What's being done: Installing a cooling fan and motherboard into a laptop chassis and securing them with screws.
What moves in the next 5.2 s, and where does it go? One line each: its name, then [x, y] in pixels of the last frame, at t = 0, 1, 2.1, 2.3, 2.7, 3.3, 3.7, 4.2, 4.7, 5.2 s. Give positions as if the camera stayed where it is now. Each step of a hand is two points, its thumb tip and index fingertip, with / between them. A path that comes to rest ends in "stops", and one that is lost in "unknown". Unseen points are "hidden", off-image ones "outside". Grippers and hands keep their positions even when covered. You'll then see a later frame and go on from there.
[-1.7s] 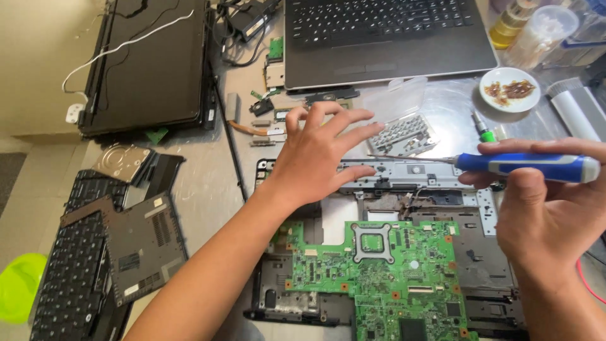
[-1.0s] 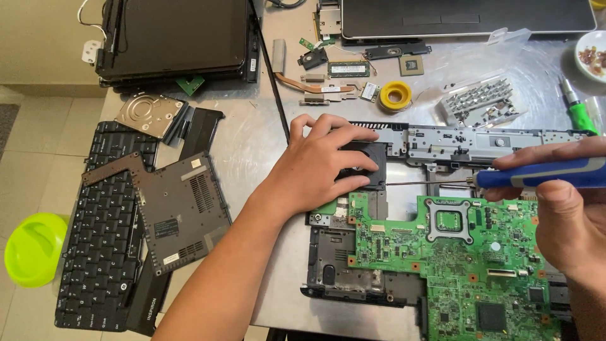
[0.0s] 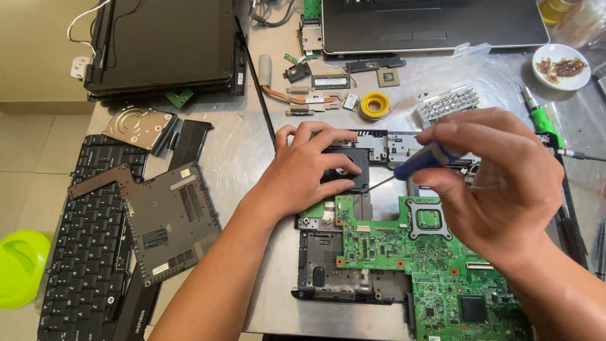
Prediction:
blue and grey screwdriver: [421, 161] [399, 144] [406, 146] [414, 142] [420, 143] [459, 137] [600, 135] outside [585, 101] [565, 102]
small metal screw: hidden hidden hidden hidden hidden hidden hidden hidden [483, 88] [461, 90]
left hand: [353, 186]/[357, 175] [348, 191]/[355, 165] [336, 170]/[339, 136] [341, 170]/[340, 136] [347, 179]/[351, 160] [362, 186]/[363, 171] [382, 177]/[378, 176] [449, 113]/[451, 122] [397, 101]/[413, 89] [354, 117]/[359, 108]
right hand: [433, 174]/[445, 127] [410, 149]/[435, 123] [403, 150]/[436, 121] [416, 147]/[456, 116] [420, 146]/[465, 116] [471, 135]/[535, 101] outside outside [598, 102]/outside [582, 103]/outside

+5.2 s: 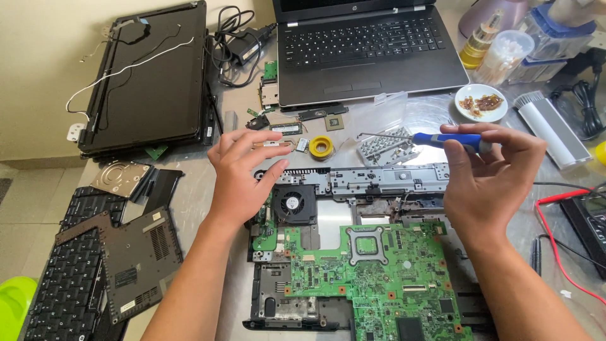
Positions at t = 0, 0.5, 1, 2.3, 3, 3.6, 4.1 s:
blue and grey screwdriver: [436, 139] [452, 145] [428, 176] [410, 197] [371, 174] [364, 157] [338, 157]
small metal screw: [360, 134] [345, 137] hidden hidden [279, 198] hidden hidden
left hand: [286, 160]/[289, 152] [300, 179]/[299, 160] [306, 186]/[308, 180] [308, 188]/[300, 191] [277, 205]/[276, 169] stops
right hand: [451, 139]/[491, 137] [488, 142]/[496, 138] [477, 171]/[463, 156] [444, 201]/[446, 181] [394, 167]/[395, 150] [382, 144]/[375, 130] [346, 149]/[349, 129]

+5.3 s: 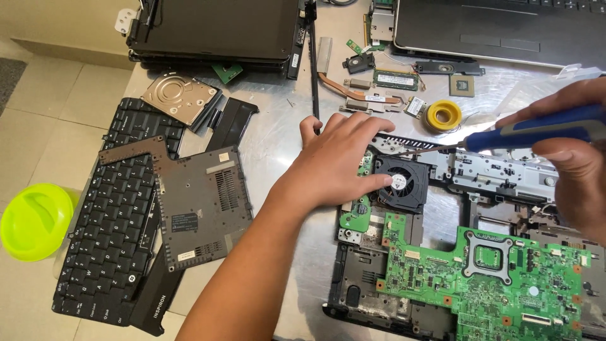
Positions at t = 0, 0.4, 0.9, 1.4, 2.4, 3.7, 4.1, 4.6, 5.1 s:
blue and grey screwdriver: [507, 137] [531, 130] [532, 131] [527, 131] [486, 132] [491, 126] [491, 121] [490, 124] [488, 125]
left hand: [393, 179]/[393, 129] [392, 154]/[387, 150] [398, 158]/[393, 152] [396, 156]/[388, 150] [375, 167]/[380, 149] [369, 159]/[373, 167] [369, 159]/[372, 166] [370, 161]/[371, 170] [371, 163]/[373, 171]
right hand: [536, 137]/[545, 97] [586, 123]/[581, 87] [588, 126]/[587, 86] [551, 135]/[585, 88] [489, 148]/[556, 84] [504, 132]/[563, 73] [502, 122]/[566, 68] [502, 130]/[568, 71] [496, 133]/[562, 72]

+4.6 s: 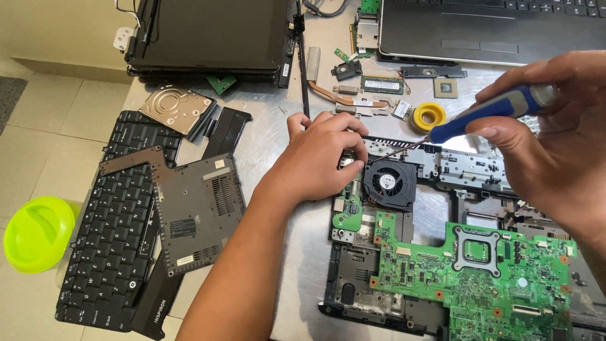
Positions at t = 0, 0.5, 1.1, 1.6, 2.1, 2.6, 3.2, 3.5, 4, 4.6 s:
blue and grey screwdriver: [464, 122] [462, 123] [473, 123] [480, 123] [492, 126] [487, 117] [469, 122] [459, 122] [448, 123] [419, 118]
left hand: [358, 163]/[360, 171] [360, 164]/[361, 172] [371, 171]/[366, 167] [369, 163]/[368, 163] [370, 159]/[372, 160] [371, 161]/[373, 159] [365, 161]/[371, 151] [364, 160]/[365, 152] [366, 168]/[366, 151] [368, 170]/[367, 151]
right hand: [475, 127]/[529, 71] [470, 130]/[523, 72] [489, 119]/[539, 67] [497, 124]/[562, 71] [485, 142]/[530, 82] [485, 126]/[541, 72] [468, 141]/[537, 77] [455, 139]/[526, 76] [438, 148]/[508, 81] [398, 139]/[441, 88]

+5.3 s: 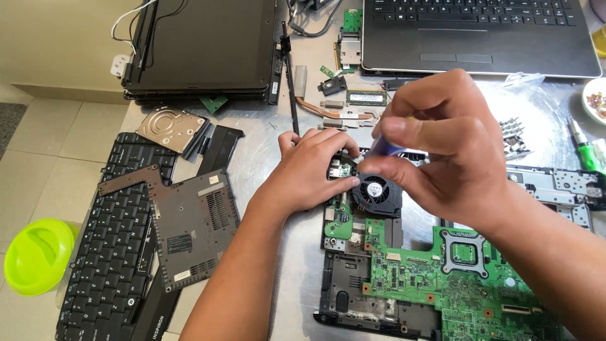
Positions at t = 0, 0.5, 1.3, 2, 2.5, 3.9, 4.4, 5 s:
blue and grey screwdriver: [382, 147] [368, 143] [376, 123] [395, 131] [389, 131] [385, 131] [400, 131] [398, 118]
left hand: [357, 184]/[354, 161] [359, 185]/[351, 169] [352, 176]/[357, 176] [354, 174]/[359, 175] [355, 175]/[358, 177] [354, 175]/[361, 176] [378, 169]/[379, 142] [379, 160]/[373, 153]
right hand: [371, 167]/[393, 127] [375, 158]/[370, 127] [384, 135]/[389, 91] [382, 149]/[414, 99] [381, 146]/[407, 107] [391, 142]/[404, 114] [394, 150]/[429, 109] [379, 135]/[417, 104]

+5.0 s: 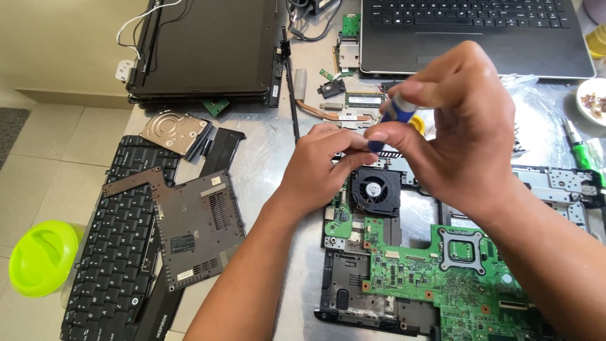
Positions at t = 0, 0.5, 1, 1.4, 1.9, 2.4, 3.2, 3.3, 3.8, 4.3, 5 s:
blue and grey screwdriver: [391, 119] [379, 124] [392, 119] [375, 115] [397, 118] [385, 122] [384, 116] [389, 124] [395, 122] [394, 133] outside
left hand: [376, 160]/[370, 153] [375, 160]/[367, 148] [376, 162]/[369, 144] [373, 155]/[372, 147] [375, 156]/[377, 153] [374, 164]/[367, 158] [369, 156]/[367, 157] [370, 158]/[370, 158] [369, 159]/[372, 163] [368, 164]/[369, 151] [372, 158]/[380, 137]
right hand: [373, 136]/[409, 106] [387, 133]/[398, 109] [364, 129]/[407, 100] [377, 120]/[399, 96] [392, 114]/[434, 92] [386, 124]/[405, 101] [396, 118]/[395, 89] [382, 115]/[411, 99] [381, 122]/[420, 98] [387, 142]/[410, 103] outside

